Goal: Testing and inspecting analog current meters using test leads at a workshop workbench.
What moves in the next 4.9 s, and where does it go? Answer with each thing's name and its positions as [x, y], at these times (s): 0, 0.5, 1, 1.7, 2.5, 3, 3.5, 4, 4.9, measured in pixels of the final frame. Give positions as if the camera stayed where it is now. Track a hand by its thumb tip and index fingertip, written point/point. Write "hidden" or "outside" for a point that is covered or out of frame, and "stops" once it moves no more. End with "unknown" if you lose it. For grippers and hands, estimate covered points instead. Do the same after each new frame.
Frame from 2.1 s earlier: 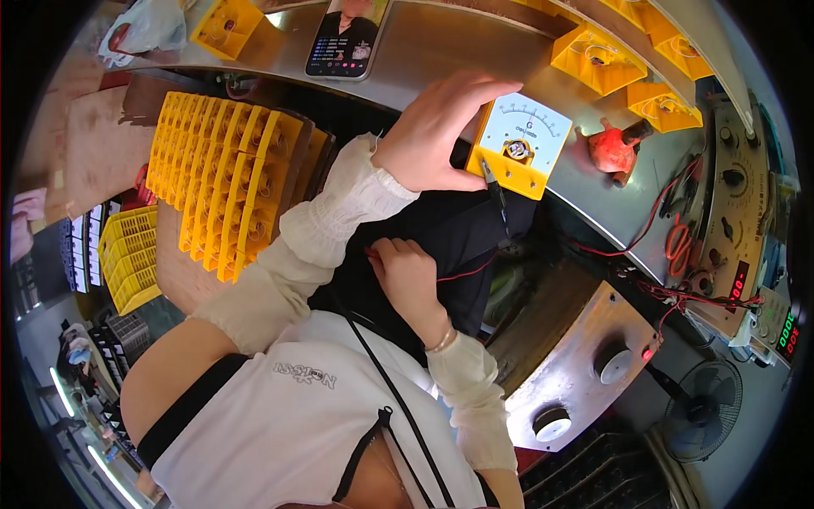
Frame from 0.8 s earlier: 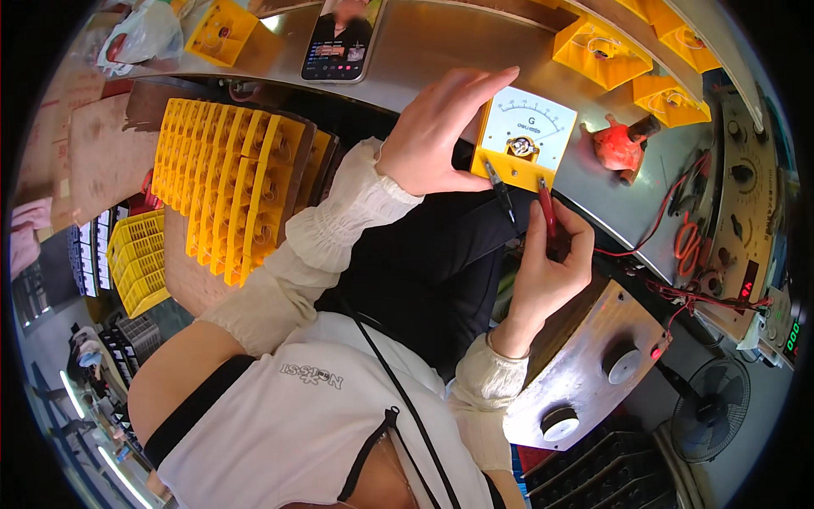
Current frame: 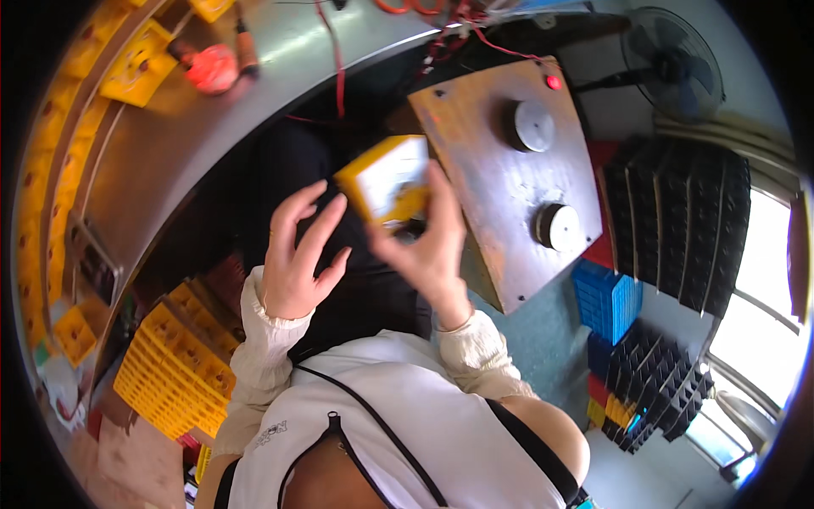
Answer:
yellow analog meter: [388, 182] [568, 214] [366, 119] [223, 161] [215, 165] [189, 212] [213, 425] hidden hidden
red alligator clip test lead: hidden hidden hidden [240, 190] [252, 191] [235, 266] [258, 213] [259, 221] [264, 210]
black alligator clip test lead: hidden hidden hidden [214, 240] [208, 238] [218, 266] [242, 220] [242, 227] [236, 205]
left hand: [338, 245]/[336, 210] [317, 212]/[298, 220] [309, 235]/[272, 189] [216, 225]/[130, 192] [217, 224]/[129, 192] [190, 275]/[126, 285] [225, 451]/[231, 447] unknown
right hand: [388, 226]/[440, 172] [553, 220]/[582, 228] [324, 193]/[364, 128] [238, 205]/[246, 179] [243, 203]/[252, 186] [216, 278]/[215, 259] [238, 228]/[244, 213] [250, 229]/[247, 217] [242, 215]/[253, 207]

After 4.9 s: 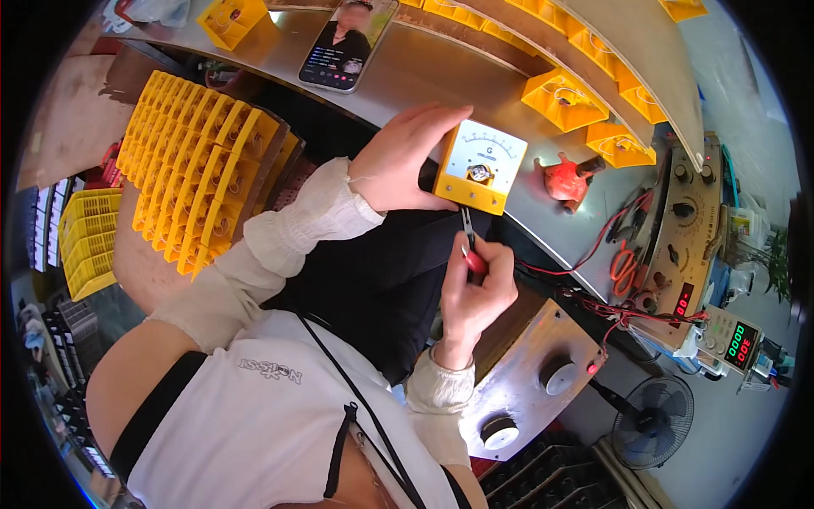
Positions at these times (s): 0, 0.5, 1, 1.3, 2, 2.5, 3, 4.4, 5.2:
yellow analog meter: [481, 167] [480, 174] [479, 169] [480, 166] [483, 161] [101, 184] hidden hidden hidden
red alligator clip test lead: [474, 260] [490, 238] [493, 229] [494, 231] [523, 269] [463, 246] [461, 252] [447, 252] [487, 281]
black alligator clip test lead: [468, 230] [450, 221] [450, 216] [455, 215] [469, 213] [455, 224] [452, 232] [434, 233] [483, 256]
right hand: [460, 238]/[473, 249] [468, 237]/[490, 236] [483, 227]/[495, 232] [482, 227]/[497, 230] [508, 251]/[523, 247] [447, 228]/[462, 222] [450, 237]/[461, 231] [435, 238]/[447, 235] [469, 257]/[483, 266]

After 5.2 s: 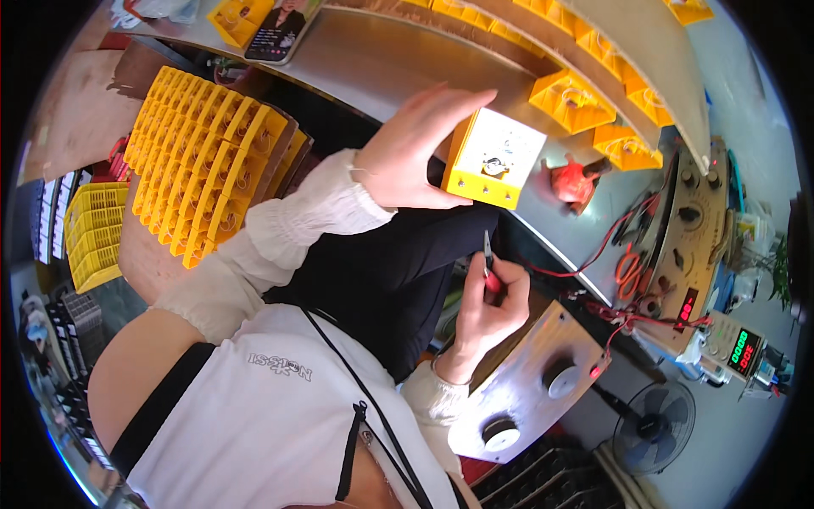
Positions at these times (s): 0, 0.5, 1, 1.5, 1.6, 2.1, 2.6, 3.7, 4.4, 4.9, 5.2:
yellow analog meter: [493, 158] [488, 173] [489, 172] [491, 171] [491, 171] [474, 230] [511, 429] [512, 426] [577, 382] [538, 276] [469, 151]
red alligator clip test lead: [492, 281] [470, 238] [503, 235] [504, 231] [504, 232] hidden hidden hidden hidden hidden [474, 211]
black alligator clip test lead: [488, 256] [462, 214] [460, 218] [462, 217] [462, 216] hidden hidden hidden hidden hidden [440, 201]
left hand: [466, 194]/[498, 89] [452, 201]/[484, 117] [447, 203]/[487, 119] [451, 202]/[492, 119] [448, 201]/[492, 129] [447, 250]/[495, 220] [456, 291]/[499, 286] [434, 295]/[479, 291] [410, 256]/[446, 236] [466, 291]/[531, 275] [449, 197]/[473, 107]
right hand: [475, 256]/[488, 265] [449, 224]/[470, 225] [493, 237]/[505, 244] [494, 228]/[508, 231] [493, 228]/[508, 231] [427, 255]/[506, 248] [505, 421]/[512, 446] [506, 417]/[510, 446] [571, 372]/[561, 396] [504, 286]/[561, 307] [531, 206]/[588, 207]

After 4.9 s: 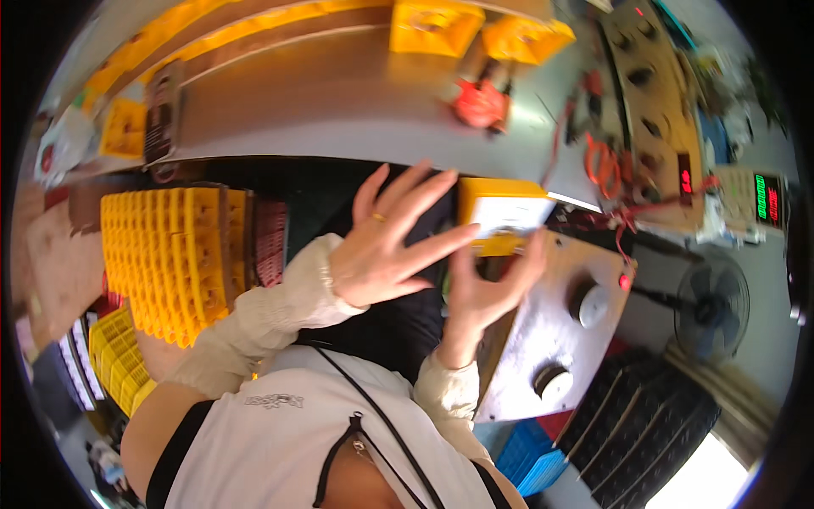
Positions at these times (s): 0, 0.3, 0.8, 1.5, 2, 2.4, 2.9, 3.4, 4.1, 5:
yellow analog meter: [504, 216] [348, 134] [359, 126] stops
red alligator clip test lead: hidden [380, 190] [381, 186] [380, 184] [381, 185] [382, 183] [383, 181] [387, 182] [387, 182] [384, 174]
black alligator clip test lead: hidden [343, 198] [348, 189] [344, 185] [347, 186] [348, 186] [349, 183] stops
dark bottle cap with red applicator brush: [487, 74] [487, 74] [504, 77] [522, 72] [538, 69] [506, 71] [439, 101] [436, 101] [447, 101] [490, 79]
left hand: [424, 268]/[472, 224] [357, 187]/[323, 96] [354, 175]/[347, 125] [343, 171]/[351, 125] [346, 172]/[351, 124] [348, 172]/[351, 122] [345, 168]/[355, 125] [348, 172]/[356, 123] [351, 172]/[355, 125] [357, 165]/[323, 70]
right hand: [468, 243]/[539, 238] [431, 154]/[500, 122] [489, 71]/[502, 77] [511, 74]/[541, 62] [522, 71]/[557, 61] [488, 75]/[528, 61] [440, 105]/[462, 95] [433, 103]/[458, 95] [443, 104]/[465, 94] [489, 85]/[523, 65]

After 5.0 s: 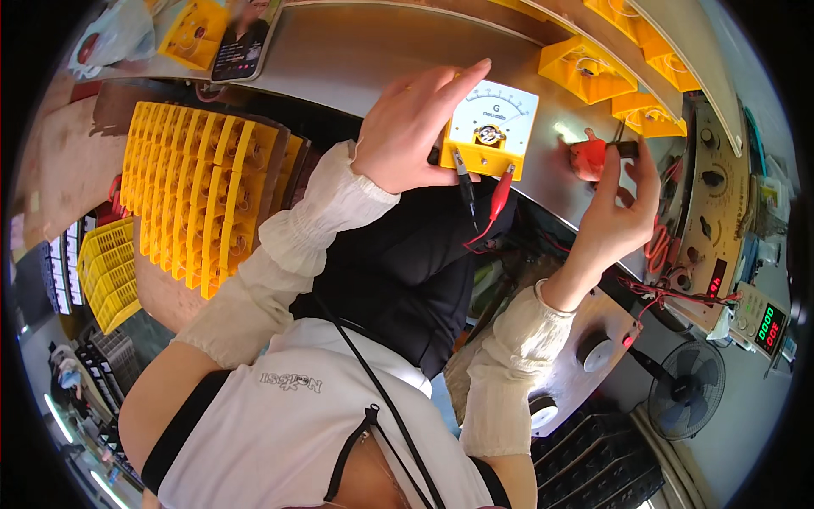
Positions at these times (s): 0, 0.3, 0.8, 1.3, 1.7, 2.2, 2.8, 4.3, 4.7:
yellow analog meter: [490, 130] [491, 129] [490, 129] [140, 156] hidden hidden hidden hidden hidden
yellow analog meter: hidden hidden hidden hidden hidden hidden hidden outside [501, 159]
red alligator clip test lead: [501, 193] [501, 195] [537, 208] [450, 225] [499, 222] hidden hidden [495, 263] [500, 273]
black alligator clip test lead: [466, 186] [466, 185] [476, 188] [430, 205] [483, 205] hidden hidden [489, 243] [495, 244]
left hand: [464, 168]/[488, 66] [459, 167]/[488, 66] [465, 164]/[463, 69] [165, 153]/[125, 169] [143, 239]/[130, 248] unknown
right hand: [617, 153]/[650, 149] [543, 203]/[561, 201] [530, 205]/[542, 203] [428, 218]/[442, 210] [476, 214]/[487, 208] [453, 172]/[472, 155] [444, 178]/[463, 164] [481, 247]/[494, 246] [480, 249]/[497, 254]

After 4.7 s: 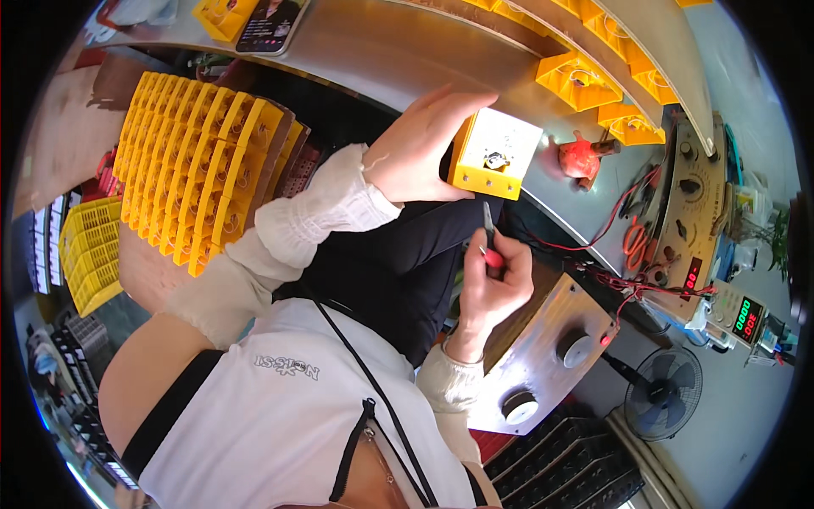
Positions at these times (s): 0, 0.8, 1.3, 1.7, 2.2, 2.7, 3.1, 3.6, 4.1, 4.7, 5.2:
yellow analog meter: [496, 154] [492, 153] [490, 152] [489, 152] [488, 151] [476, 211] [532, 405] [542, 380] [465, 141] [479, 148] [480, 153]
red alligator clip test lead: [492, 257] [464, 212] [516, 218] [510, 210] [511, 211] hidden hidden hidden [495, 204] [494, 201] [489, 206]
black alligator clip test lead: [488, 229] [465, 193] [463, 200] [465, 200] [466, 200] hidden hidden hidden [453, 192] stops
left hand: [468, 187]/[496, 94] [456, 186]/[489, 99] [453, 191]/[487, 100] [454, 192]/[484, 101] [453, 193]/[483, 103] [451, 229]/[511, 188] [462, 217]/[495, 207] [462, 230]/[494, 217] [447, 181]/[480, 95] [449, 181]/[480, 93] [443, 182]/[486, 97]
right hand: [474, 233]/[489, 239] [452, 201]/[469, 198] [507, 221]/[522, 227] [501, 210]/[516, 214] [500, 212]/[516, 214] [443, 234]/[522, 223] [521, 394]/[534, 416] [529, 370]/[544, 393] [471, 193]/[522, 177] [485, 216]/[505, 212] [479, 220]/[491, 213]

